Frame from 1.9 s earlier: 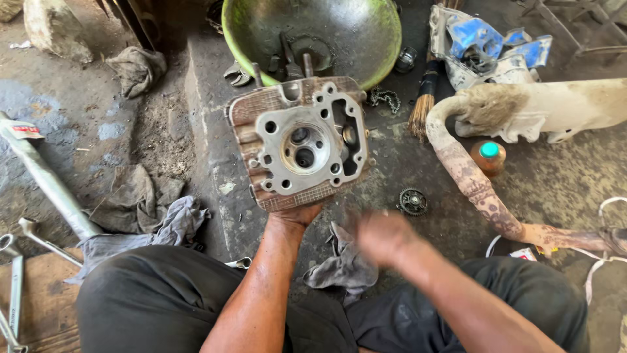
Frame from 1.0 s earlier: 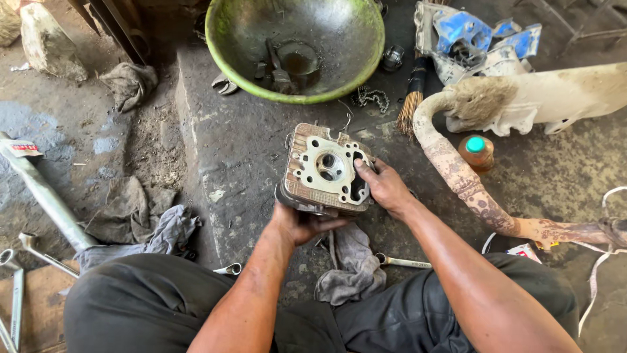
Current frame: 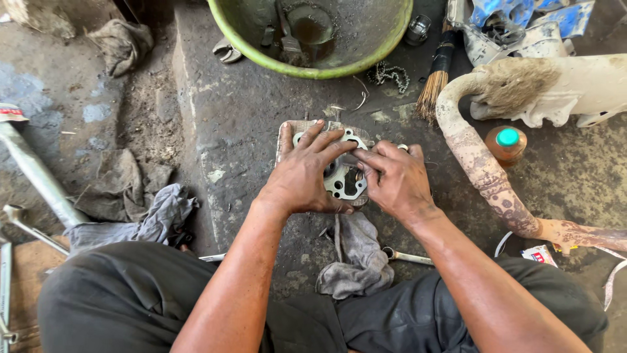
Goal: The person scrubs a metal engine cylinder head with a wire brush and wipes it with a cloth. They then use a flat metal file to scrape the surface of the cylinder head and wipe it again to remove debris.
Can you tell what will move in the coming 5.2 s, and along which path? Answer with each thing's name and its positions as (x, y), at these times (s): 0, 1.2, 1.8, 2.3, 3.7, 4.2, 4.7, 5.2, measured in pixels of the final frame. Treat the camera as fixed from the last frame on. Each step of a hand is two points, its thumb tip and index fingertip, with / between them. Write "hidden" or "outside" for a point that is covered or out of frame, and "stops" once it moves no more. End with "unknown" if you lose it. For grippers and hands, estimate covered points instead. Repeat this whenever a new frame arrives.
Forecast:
flat metal file blade: (394, 151) (403, 151) (403, 151) (403, 156) stops

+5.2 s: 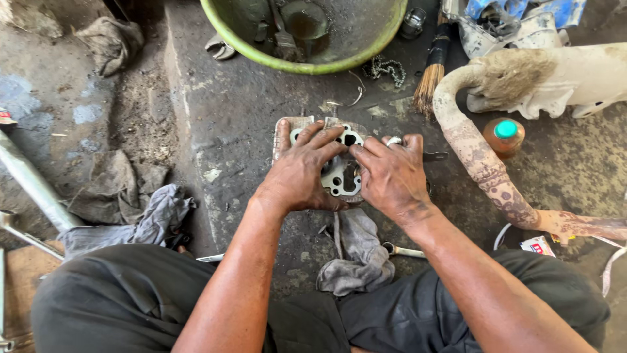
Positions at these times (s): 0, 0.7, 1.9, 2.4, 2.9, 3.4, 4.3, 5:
metal engine cylinder head: (327, 162) (324, 158) (325, 155) (322, 158) (326, 156) (324, 156) (325, 157) (314, 162)
flat metal file blade: (398, 152) (394, 158) (438, 144) (413, 158) (356, 235) (392, 166) (353, 141) (343, 148)
small grey wiping cloth: (356, 255) (356, 255) (356, 255) (356, 255) (351, 253) (344, 249) stops
left hand: (340, 213)/(345, 148) (341, 208)/(341, 147) (361, 258)/(365, 203) (291, 137)/(294, 105) (288, 129)/(280, 106) (301, 143)/(293, 109) (324, 173)/(312, 107) (310, 176)/(274, 105)
right hand: (366, 165)/(352, 149) (361, 169)/(345, 152) (430, 121)/(428, 96) (428, 157)/(406, 119) (363, 262)/(361, 246) (378, 184)/(367, 180) (355, 163)/(345, 146) (360, 158)/(344, 140)

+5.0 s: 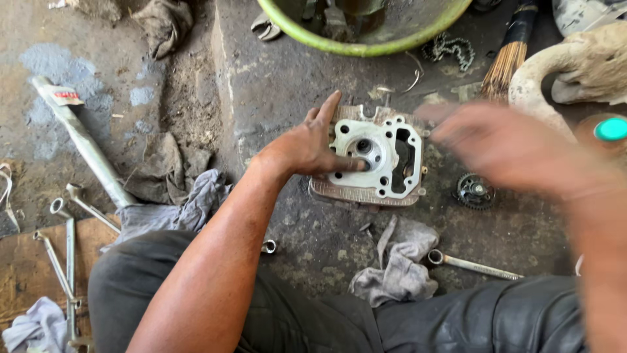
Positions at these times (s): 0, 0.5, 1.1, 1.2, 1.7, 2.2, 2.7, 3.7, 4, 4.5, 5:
flat metal file blade: (405, 140) (395, 146) (381, 145) (380, 144) (385, 149) (384, 150) (385, 147) (414, 120) (454, 138) (423, 85) (413, 84)
left hand: (364, 170)/(331, 89) (358, 173)/(334, 91) (356, 167)/(331, 93) (358, 167)/(331, 93) (359, 168)/(332, 95) (355, 169)/(332, 98) (357, 166)/(334, 96) (361, 132)/(340, 107) (370, 130)/(335, 109) (356, 120)/(353, 104) (324, 127)/(321, 132)
right hand: (425, 154)/(407, 131) (387, 168)/(376, 150) (368, 162)/(364, 151) (368, 163)/(365, 150) (372, 167)/(365, 150) (372, 167)/(365, 156) (369, 160)/(364, 148) (414, 140)/(414, 122) (460, 102)/(430, 78) (384, 114)/(378, 105) (376, 114)/(387, 124)

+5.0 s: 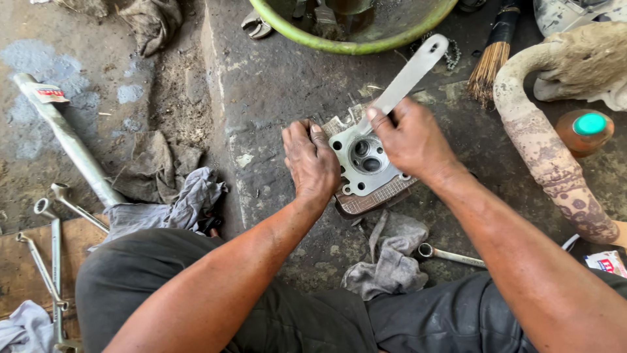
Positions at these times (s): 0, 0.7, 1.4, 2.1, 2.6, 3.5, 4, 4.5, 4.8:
metal engine cylinder head: (366, 159) (362, 161) (371, 162) (371, 152) (393, 141) (396, 139) (391, 144) stops
flat metal file blade: (405, 83) (374, 103) (422, 91) (417, 138) (437, 76) (420, 126) (436, 140) (431, 133) (433, 130)
left hand: (316, 126)/(313, 130) (326, 133)/(334, 116) (336, 131)/(336, 118) (354, 111)/(360, 91) (372, 109)/(368, 121) (374, 136)/(368, 135) (372, 198)/(382, 111) (358, 196)/(371, 119) (360, 195)/(370, 120)
right hand: (369, 113)/(379, 123) (361, 125)/(368, 128) (381, 116)/(377, 113) (389, 136)/(384, 129) (404, 88)/(403, 96) (389, 138)/(387, 125) (388, 132)/(390, 122) (385, 135)/(385, 129) (385, 138)/(384, 130)

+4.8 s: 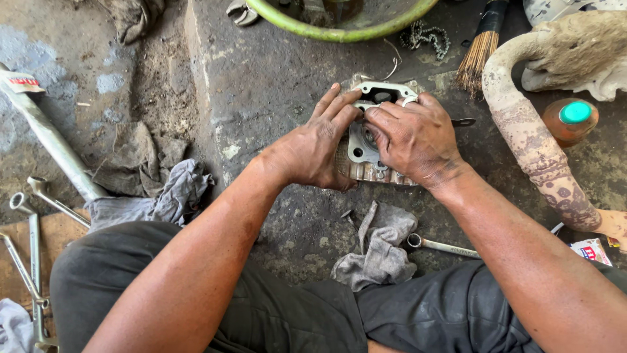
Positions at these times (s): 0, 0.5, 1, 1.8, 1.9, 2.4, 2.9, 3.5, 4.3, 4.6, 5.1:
flat metal file blade: (419, 120) (418, 120) (420, 125) (422, 123) (422, 123) (424, 122) (433, 105) (444, 85) (428, 137) stops
left hand: (348, 187)/(356, 111) (347, 188)/(360, 112) (348, 188)/(361, 117) (348, 196)/(371, 101) (351, 196)/(368, 94) (346, 196)/(363, 96) (343, 188)/(366, 100) (349, 191)/(370, 95) (352, 192)/(375, 113) stops
right hand: (372, 129)/(370, 121) (373, 127)/(371, 122) (374, 132)/(374, 128) (475, 82)/(473, 73) (461, 89)/(458, 76) (379, 121)/(374, 113) (412, 86)/(400, 95) (460, 103)/(462, 81) (385, 134)/(381, 123) (384, 129)/(382, 118) (384, 134)/(380, 123)

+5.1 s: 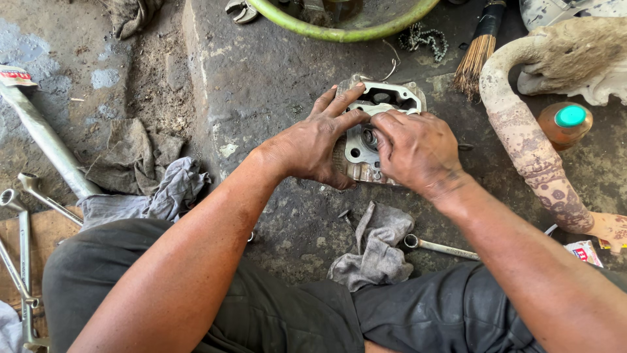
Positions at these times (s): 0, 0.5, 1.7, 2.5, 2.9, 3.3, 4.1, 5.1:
flat metal file blade: (421, 137) (422, 135) (425, 104) (402, 115) (404, 117) (404, 114) (401, 108) (474, 174)
left hand: (345, 190)/(369, 113) (345, 188)/(369, 114) (349, 167)/(351, 75) (336, 185)/(346, 104) (338, 185)/(349, 104) (338, 189)/(352, 108) (338, 189)/(346, 99) (359, 108)/(348, 70)
right hand: (379, 133)/(376, 123) (379, 133)/(378, 128) (395, 118)/(389, 119) (352, 125)/(353, 121) (360, 125)/(358, 124) (355, 130)/(359, 125) (355, 119)/(355, 119) (409, 210)/(451, 181)

